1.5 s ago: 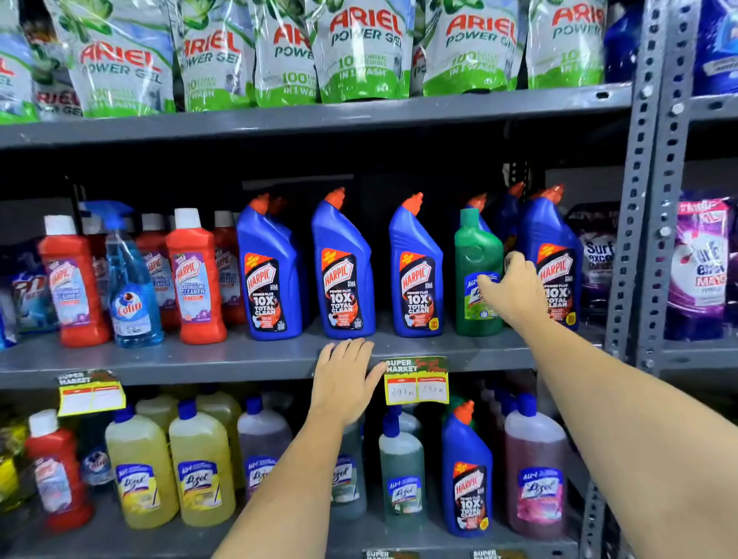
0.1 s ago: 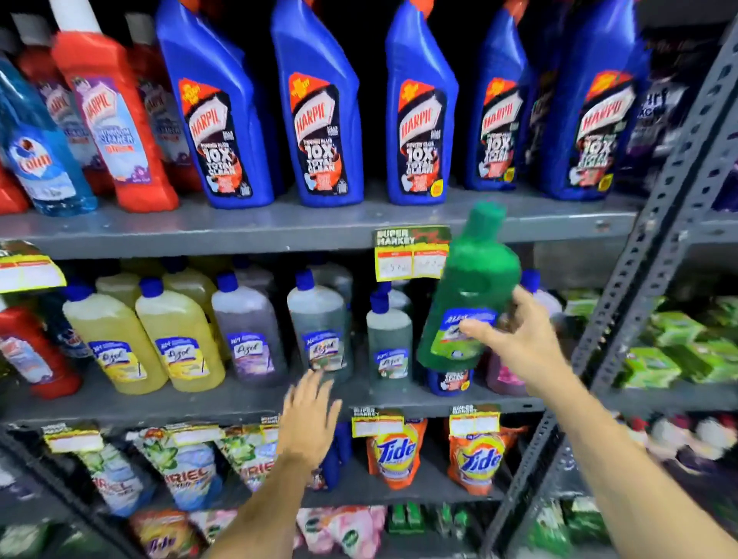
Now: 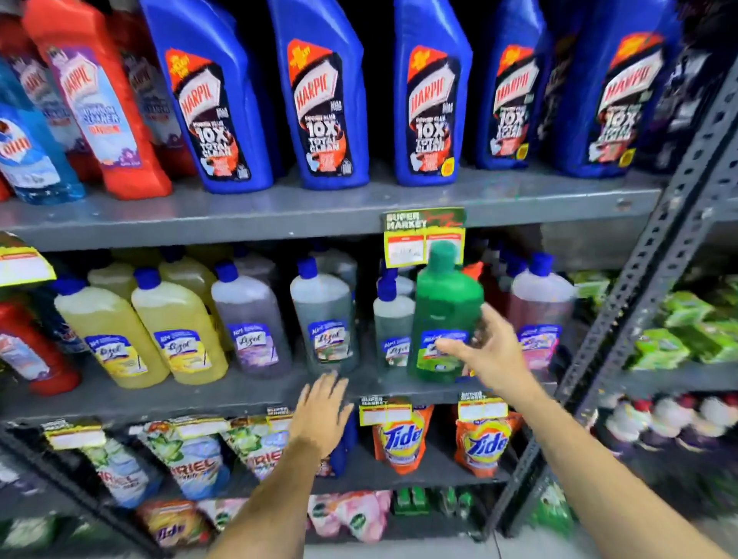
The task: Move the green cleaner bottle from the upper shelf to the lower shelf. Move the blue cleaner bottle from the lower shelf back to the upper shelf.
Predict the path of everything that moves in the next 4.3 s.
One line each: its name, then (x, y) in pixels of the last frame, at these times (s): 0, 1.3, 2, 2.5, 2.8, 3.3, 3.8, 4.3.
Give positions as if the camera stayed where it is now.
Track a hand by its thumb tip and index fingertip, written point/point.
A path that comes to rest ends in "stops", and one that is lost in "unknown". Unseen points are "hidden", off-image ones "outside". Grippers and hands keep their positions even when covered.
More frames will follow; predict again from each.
green Lizol cleaner bottle: (445, 313) (398, 346) stops
blue Harpic cleaner bottle: (474, 277) (474, 277) (474, 277) (457, 319) (489, 333) (630, 176) (555, 59) (538, 66)
left hand: (349, 398)/(342, 374) (341, 410)/(361, 376) (352, 398)/(355, 378) (351, 401)/(353, 382) (357, 393)/(360, 371) (374, 204)/(357, 188) (375, 213)/(359, 197) (375, 208)/(359, 200)
right hand: (437, 349)/(448, 312) (395, 380)/(409, 353) (449, 342)/(496, 322) (439, 340)/(477, 325) (466, 356)/(505, 337) (558, 243)/(594, 211) (514, 73)/(558, 87) (473, 167)/(576, 95)

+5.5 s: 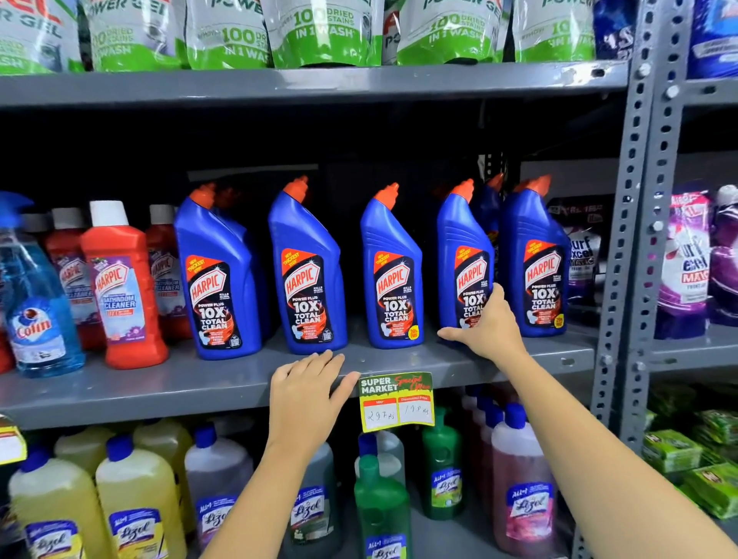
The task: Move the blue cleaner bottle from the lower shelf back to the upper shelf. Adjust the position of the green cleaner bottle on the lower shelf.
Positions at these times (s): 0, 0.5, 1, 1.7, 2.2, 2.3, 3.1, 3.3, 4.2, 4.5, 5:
green Lizol cleaner bottle: (382, 515) (382, 515) (382, 515) (383, 510) (413, 505) (433, 499) (454, 487) stops
blue Harpic cleaner bottle: (465, 265) (465, 264) (456, 308) (456, 308) (456, 308) (456, 308) (456, 308) (456, 308) (456, 308) (456, 308) hidden
left hand: (350, 375)/(336, 365) (350, 375)/(336, 363) (340, 456)/(316, 413) outside outside outside outside outside outside outside/(290, 546) (4, 531)/(16, 494)
right hand: (438, 332)/(492, 288) (438, 330)/(488, 295) (495, 396)/(523, 373) (346, 557)/(399, 514) (380, 553)/(426, 512) (399, 544)/(446, 507) (422, 540)/(460, 512) (421, 539)/(476, 501) (424, 548)/(470, 500) outside/(401, 518) (49, 526)/(72, 470)

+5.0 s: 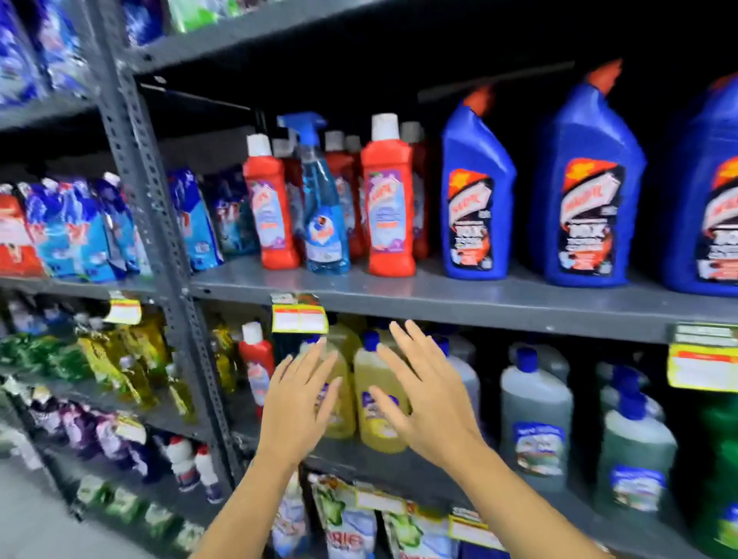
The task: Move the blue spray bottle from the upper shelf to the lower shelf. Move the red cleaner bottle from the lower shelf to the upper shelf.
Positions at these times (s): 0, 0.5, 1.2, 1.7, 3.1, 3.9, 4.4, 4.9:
blue Colin spray bottle: (322, 202) (322, 202) (322, 202) (309, 200) (265, 378) (255, 366) (150, 357) (150, 357)
left hand: (337, 379)/(336, 356) (239, 314)/(242, 298) (254, 292)/(258, 281) (255, 293)/(258, 281) (295, 442)/(307, 424) (294, 445)/(306, 426) (254, 451)/(263, 425) (254, 462)/(262, 428)
right hand: (374, 385)/(380, 348) (341, 300)/(351, 279) (330, 292)/(345, 294) (295, 211)/(352, 198) (305, 419)/(336, 404) (320, 438)/(339, 410) (258, 403)/(276, 389) (252, 379)/(271, 368)

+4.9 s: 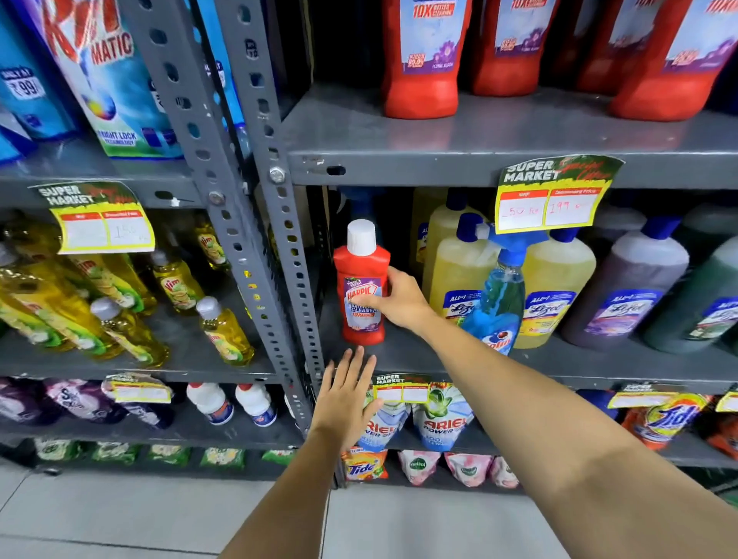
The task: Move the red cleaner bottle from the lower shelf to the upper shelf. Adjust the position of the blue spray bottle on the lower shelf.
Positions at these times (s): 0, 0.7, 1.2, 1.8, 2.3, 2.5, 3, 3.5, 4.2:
red Harpic bathroom cleaner bottle: (362, 286) outside outside outside outside outside outside outside outside
left hand: (380, 395)/(369, 355) (405, 272)/(401, 227) (452, 160)/(429, 138) (452, 159)/(427, 132) (452, 159)/(432, 132) (453, 157)/(432, 132) (454, 159)/(430, 132) (454, 158)/(433, 133) (397, 341)/(387, 308)
right hand: (353, 301)/(364, 280) (605, 217)/(611, 160) outside (462, 65)/(607, 2) (489, 76)/(570, 35) (498, 100)/(552, 51) (501, 104)/(541, 57) (511, 109)/(534, 63) (594, 285)/(597, 281)

